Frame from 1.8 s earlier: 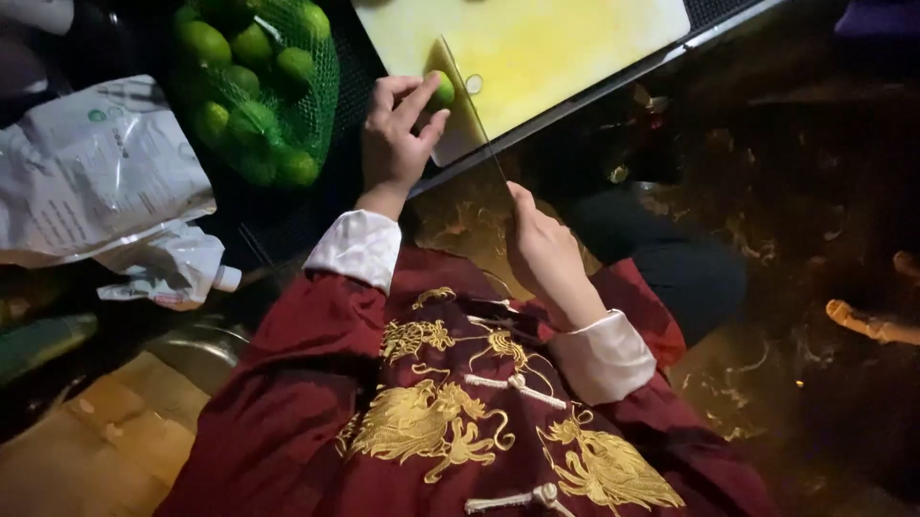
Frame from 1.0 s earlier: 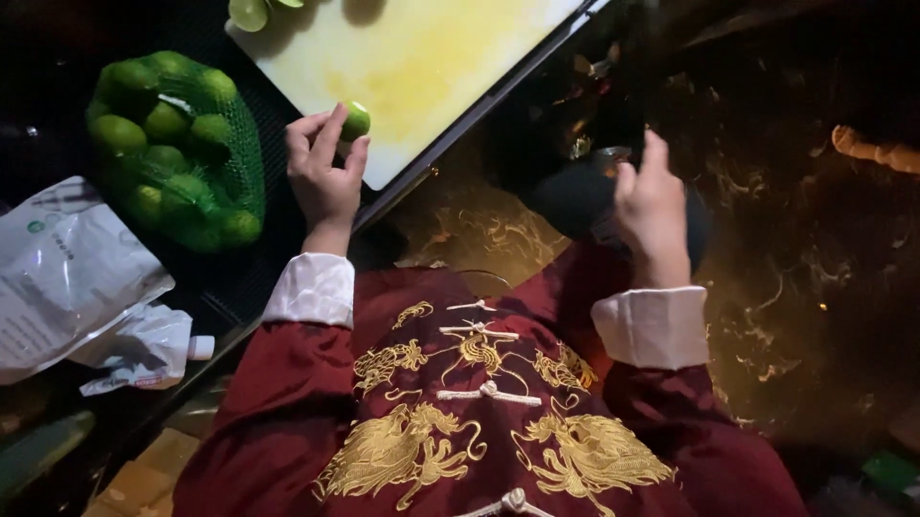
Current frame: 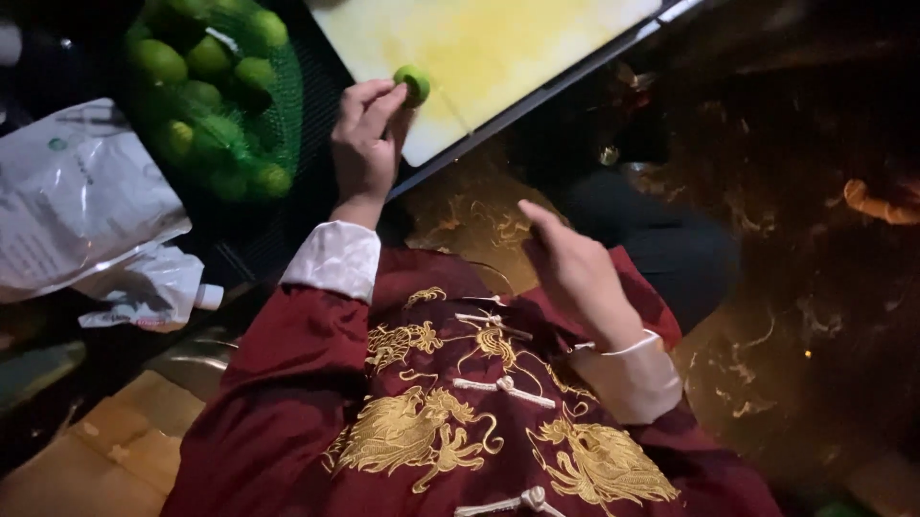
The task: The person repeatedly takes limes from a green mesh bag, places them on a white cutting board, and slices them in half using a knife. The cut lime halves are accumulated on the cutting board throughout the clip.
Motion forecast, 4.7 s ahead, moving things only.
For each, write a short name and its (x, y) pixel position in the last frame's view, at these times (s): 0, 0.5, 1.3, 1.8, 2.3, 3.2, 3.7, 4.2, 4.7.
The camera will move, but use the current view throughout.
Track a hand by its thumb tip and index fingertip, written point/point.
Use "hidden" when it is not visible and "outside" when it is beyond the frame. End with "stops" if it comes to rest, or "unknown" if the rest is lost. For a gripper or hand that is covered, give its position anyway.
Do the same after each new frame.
kitchen knife: (486, 155) (450, 139) (503, 150) (544, 142) (558, 133) (474, 143) (539, 158) (819, 221) (630, 138)
green lime: (411, 86) (411, 81) (412, 89) (424, 16) outside outside stops
left hand: (411, 103)/(405, 89) (410, 104)/(393, 112) (406, 117)/(391, 69) (445, 33)/outside outside (340, 160)/(339, 142) (518, 151)/(521, 147) (634, 102)/(649, 89) (342, 205)/(345, 191)
right hand: (529, 244)/(525, 204) (500, 224)/(491, 184) (529, 246)/(527, 201) (562, 235)/(562, 195) (576, 225)/(575, 189) (520, 222)/(520, 175) (561, 253)/(578, 203) (784, 270)/(833, 243) (628, 219)/(645, 170)

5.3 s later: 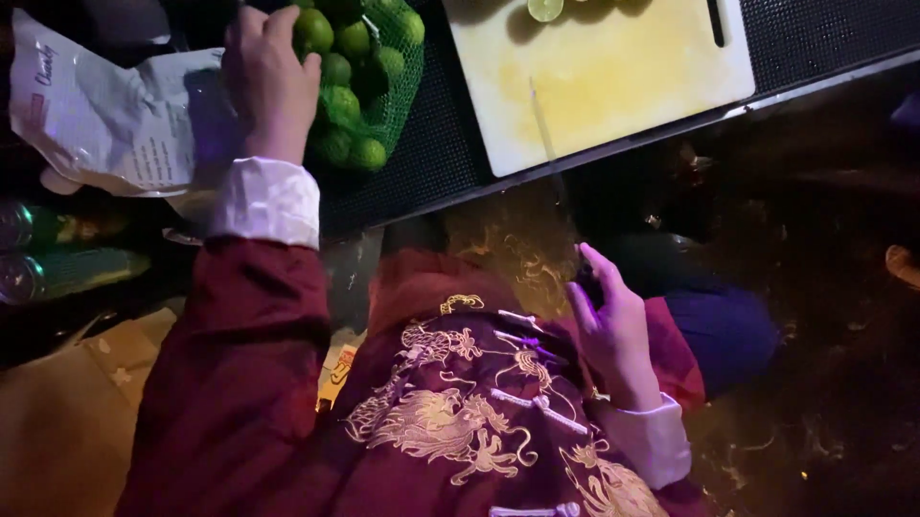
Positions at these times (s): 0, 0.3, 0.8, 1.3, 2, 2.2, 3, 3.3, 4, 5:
kitchen knife: (558, 184) (552, 182) (565, 184) (569, 186) (552, 202) (552, 200) (605, 184) (905, 250) (773, 219) (795, 247)
green lime: hidden hidden (291, 0) (376, 45) (514, 125) (513, 126) (517, 125) (514, 124) (511, 131) (667, 181)
left hand: (316, 59)/(296, 15) (324, 61)/(320, 3) (297, 19)/outside (385, 49)/(357, 8) (520, 138)/(515, 118) (518, 139)/(513, 121) (518, 142)/(514, 123) (517, 139)/(514, 119) (517, 152)/(511, 130) (660, 199)/(700, 155)
right hand: (570, 288)/(584, 249) (568, 287)/(579, 247) (580, 293)/(592, 255) (579, 293)/(592, 254) (571, 303)/(576, 264) (570, 300)/(574, 263) (605, 272)/(609, 217) (803, 295)/(851, 277) (727, 292)/(774, 262) (745, 311)/(779, 289)

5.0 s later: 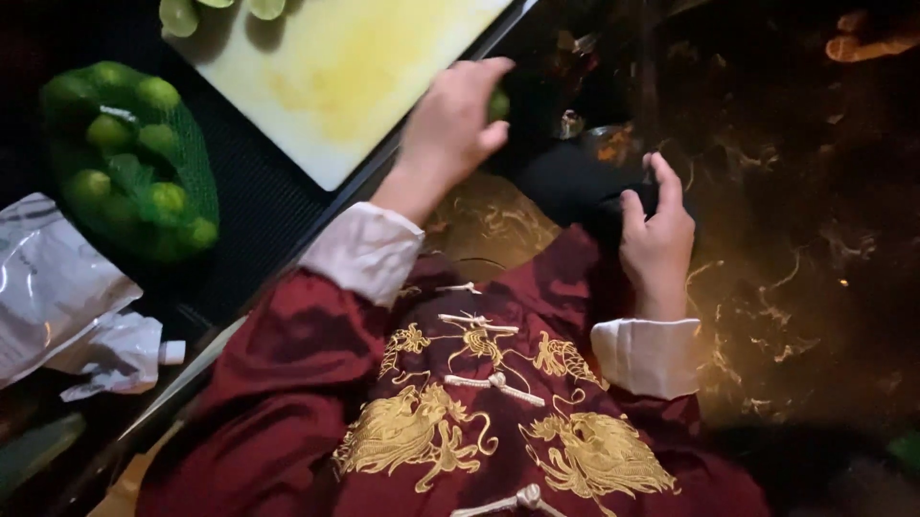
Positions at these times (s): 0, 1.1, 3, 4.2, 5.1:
kitchen knife: (648, 108) (373, 178) (437, 159) (388, 188) (405, 185)
green lime: (494, 105) (268, 125) (209, 39) (151, 81) (151, 81)
left hand: (500, 125)/(507, 64) (315, 132)/(309, 133) (284, 34)/outside (148, 126)/(44, 95) (242, 154)/(146, 114)
right hand: (631, 194)/(655, 156) (441, 265)/(429, 224) (476, 252)/(471, 213) (451, 273)/(437, 227) (463, 271)/(455, 228)

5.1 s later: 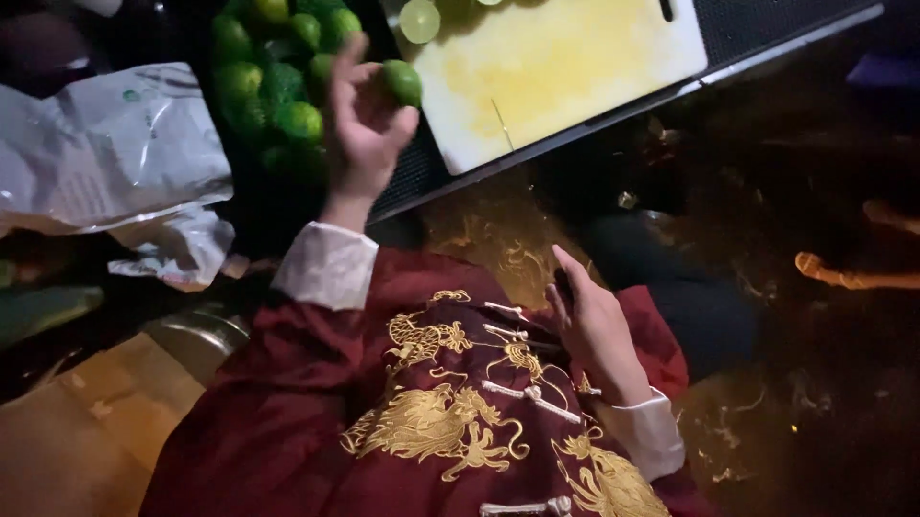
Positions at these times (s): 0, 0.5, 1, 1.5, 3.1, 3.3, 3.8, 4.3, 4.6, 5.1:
kitchen knife: (526, 194) (522, 185) (504, 159) (499, 163) (605, 167) (565, 149) (535, 165) (541, 181) (554, 182) (547, 177)
green lime: (400, 83) (471, 96) (473, 97) (465, 76) hidden (474, 18) stops
yellowish green lime: hidden hidden hidden hidden hidden hidden outside outside (263, 9) (466, 99)
left hand: (413, 110)/(359, 41) (478, 119)/(463, 86) (471, 118)/(458, 105) (464, 120)/(462, 91) (538, 24)/outside (376, 123)/(365, 89) (320, 45)/(308, 17) (297, 21)/outside (278, 41)/outside (470, 121)/(463, 81)
right hand: (550, 290)/(555, 249) (547, 291)/(552, 248) (538, 251)/(527, 216) (515, 243)/(514, 216) (594, 274)/(596, 242) (567, 261)/(567, 227) (548, 274)/(546, 239) (551, 287)/(553, 247) (559, 284)/(564, 250) (558, 287)/(564, 246)

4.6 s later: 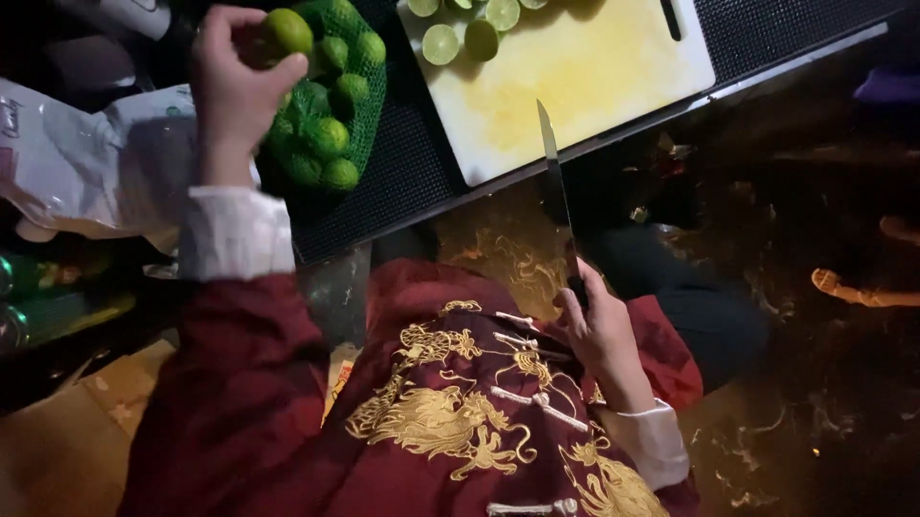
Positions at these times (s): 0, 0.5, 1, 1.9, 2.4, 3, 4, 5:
kitchen knife: (558, 194) (551, 189) (510, 204) (502, 193) (501, 191) (531, 225) (579, 200) (531, 192)
yellowish green lime: (287, 33) (473, 115) (478, 128) (484, 124) (478, 112) (489, 101) hidden hidden
left hand: (300, 61)/(265, 23) (477, 135)/(471, 97) (476, 138)/(476, 127) (462, 135)/(491, 113) (448, 139)/(481, 101) (486, 135)/(486, 83) unknown
right hand: (563, 293)/(568, 260) (562, 295)/(568, 255) (543, 310)/(544, 265) (524, 273)/(525, 237) (544, 281)/(530, 244) (556, 327)/(556, 286) (580, 302)/(588, 270) (548, 296)/(549, 264)

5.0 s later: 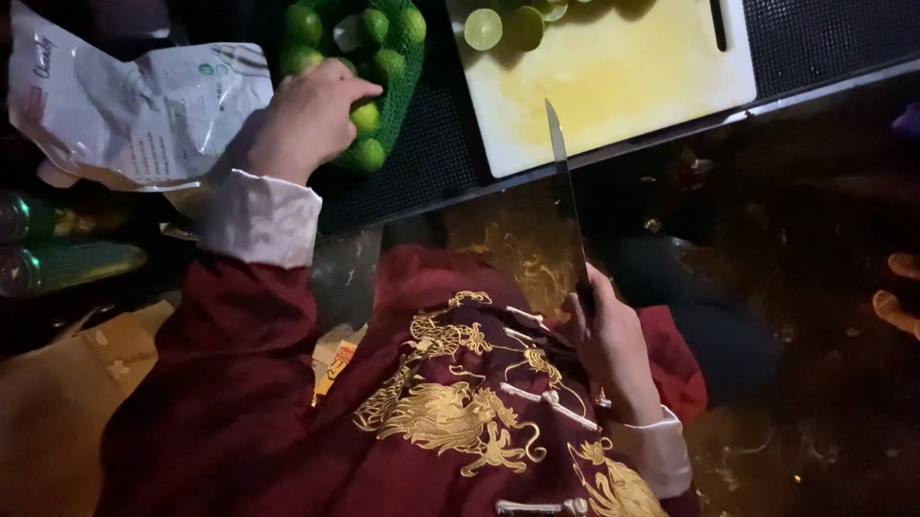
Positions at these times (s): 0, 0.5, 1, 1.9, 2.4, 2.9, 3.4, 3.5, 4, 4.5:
kitchen knife: (568, 194) (575, 203) (573, 205) (578, 206) (552, 199) (546, 195) (541, 189) (540, 188) (625, 193) (572, 212)
green lime: hidden hidden (297, 83) (517, 113) (509, 118) (511, 125) (509, 123) (503, 125) (532, 127) (526, 133)
small lime end slice: hidden hidden hidden hidden hidden hidden (549, 136) (549, 136) (661, 115) (662, 115)
left hand: (335, 119)/(377, 89) (349, 150)/(353, 101) (320, 92)/(282, 62) (538, 139)/(525, 93) (501, 137)/(502, 107) (502, 143)/(509, 116) (500, 143)/(500, 117) (504, 145)/(497, 119) (528, 147)/(533, 107) (534, 158)/(520, 123)
right hand: (574, 300)/(578, 269) (579, 307)/(585, 275) (577, 301)/(578, 273) (582, 305)/(587, 272) (568, 299)/(574, 263) (571, 295)/(571, 259) (558, 273)/(559, 243) (560, 271)/(559, 241) (624, 271)/(634, 237) (589, 313)/(592, 277)

